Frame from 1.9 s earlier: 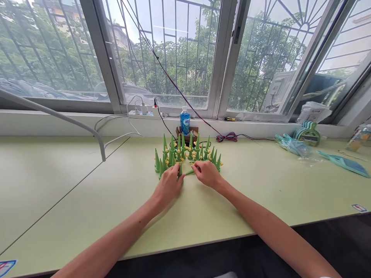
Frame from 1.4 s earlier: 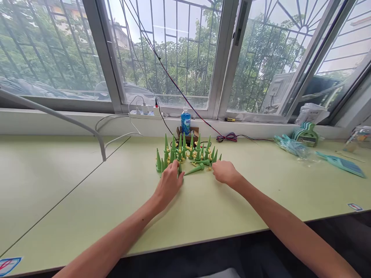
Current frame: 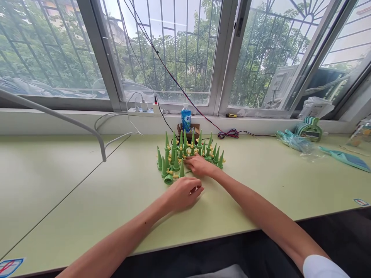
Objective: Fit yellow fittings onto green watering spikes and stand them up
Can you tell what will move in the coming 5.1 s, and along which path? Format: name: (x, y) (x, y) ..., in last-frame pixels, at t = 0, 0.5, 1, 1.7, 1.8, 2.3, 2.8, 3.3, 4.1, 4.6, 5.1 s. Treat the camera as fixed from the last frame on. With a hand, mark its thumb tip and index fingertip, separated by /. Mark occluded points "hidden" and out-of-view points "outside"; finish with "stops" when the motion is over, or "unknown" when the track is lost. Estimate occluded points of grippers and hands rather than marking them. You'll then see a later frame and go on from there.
green watering spike: (190, 171) (190, 171) (196, 168) (200, 164) (201, 164) (200, 171) (198, 175) (195, 175) (195, 175) (192, 172) (191, 172)
left hand: (202, 188)/(196, 196) (202, 189)/(196, 196) (202, 189)/(196, 196) (196, 180)/(194, 188) (196, 181)/(194, 188) (196, 183)/(195, 188) (198, 177)/(196, 176) (197, 179)/(191, 184) (198, 175)/(193, 181) (195, 169)/(188, 176) (196, 170)/(189, 176)
right hand: (187, 166)/(186, 167) (194, 163)/(195, 168) (206, 166)/(200, 168) (200, 167)/(198, 161) (200, 167)/(200, 161) (199, 169)/(202, 168) (196, 174)/(198, 173) (206, 164)/(202, 167) (202, 174)/(203, 176) (199, 171)/(201, 171) (198, 173)/(199, 173)

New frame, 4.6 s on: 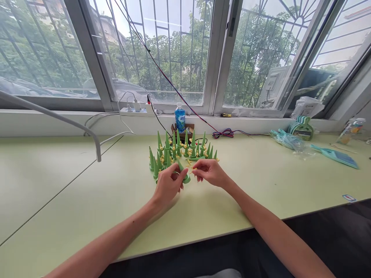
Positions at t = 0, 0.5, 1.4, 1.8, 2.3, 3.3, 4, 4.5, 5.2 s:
left hand: (188, 170)/(181, 178) (189, 171)/(181, 177) (189, 173)/(187, 178) (190, 174)/(187, 179) (190, 173)/(185, 181) (191, 174)/(186, 184) (186, 169)/(184, 178) (187, 171)/(181, 181) (188, 171)/(189, 173)
right hand: (192, 172)/(194, 172) (191, 174)/(192, 174) (191, 172)/(193, 176) (191, 172)/(196, 179) (190, 168)/(198, 179) (190, 168)/(201, 180) (189, 173)/(187, 171) (190, 173)/(192, 181) (190, 168)/(195, 178)

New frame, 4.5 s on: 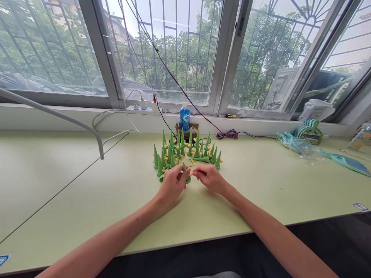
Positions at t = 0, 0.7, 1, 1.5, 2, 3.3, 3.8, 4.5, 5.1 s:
green watering spike: (185, 173) (187, 170) (195, 165) (192, 176) (191, 174) (191, 170) (193, 165) (194, 176) (193, 178)
small yellow fitting: (191, 172) (193, 169) (199, 164) (195, 171) (196, 170) (196, 171) (199, 165) (197, 172) (196, 173)
left hand: (191, 170)/(184, 179) (192, 170)/(193, 172) (189, 166)/(187, 164) (191, 169)/(191, 166) (192, 173)/(191, 174) (194, 173)/(188, 180) (191, 167)/(189, 165) (193, 170)/(191, 170) (192, 172)/(191, 172)
right hand: (193, 172)/(196, 180) (194, 167)/(198, 177) (200, 161)/(202, 169) (197, 167)/(198, 174) (196, 164)/(202, 176) (196, 165)/(203, 176) (199, 161)/(203, 172) (197, 166)/(201, 175) (194, 165)/(201, 176)

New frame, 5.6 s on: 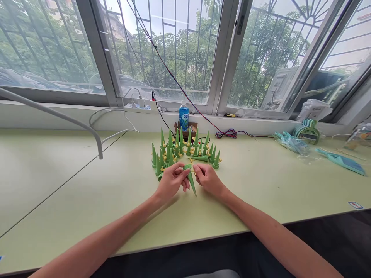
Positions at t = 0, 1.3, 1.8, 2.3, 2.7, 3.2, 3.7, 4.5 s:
green watering spike: (191, 178) (191, 178) (192, 181) (191, 177) (191, 177) (191, 177) (192, 169) (187, 170)
left hand: (193, 170)/(188, 171) (194, 170)/(188, 173) (193, 168)/(187, 171) (194, 168)/(188, 169) (194, 168)/(189, 169) (193, 168)/(190, 167) (191, 175)/(193, 166) (188, 175)/(184, 182)
right hand: (193, 166)/(199, 177) (194, 164)/(199, 176) (195, 167)/(201, 177) (195, 165)/(200, 176) (194, 164)/(198, 175) (194, 164)/(198, 176) (196, 159)/(202, 173) (198, 164)/(198, 168)

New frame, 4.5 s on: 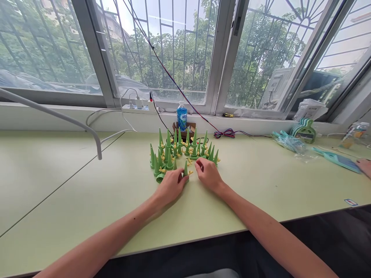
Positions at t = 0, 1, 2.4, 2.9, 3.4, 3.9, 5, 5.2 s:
left hand: (187, 176)/(182, 183) (186, 174)/(186, 172) (186, 174)/(181, 178) stops
right hand: (197, 164)/(196, 168) (194, 169)/(186, 165) (194, 162)/(194, 166) (193, 162)/(196, 168) (192, 164)/(192, 167) (191, 165)/(191, 169) (191, 163)/(195, 173) (190, 166)/(191, 170)

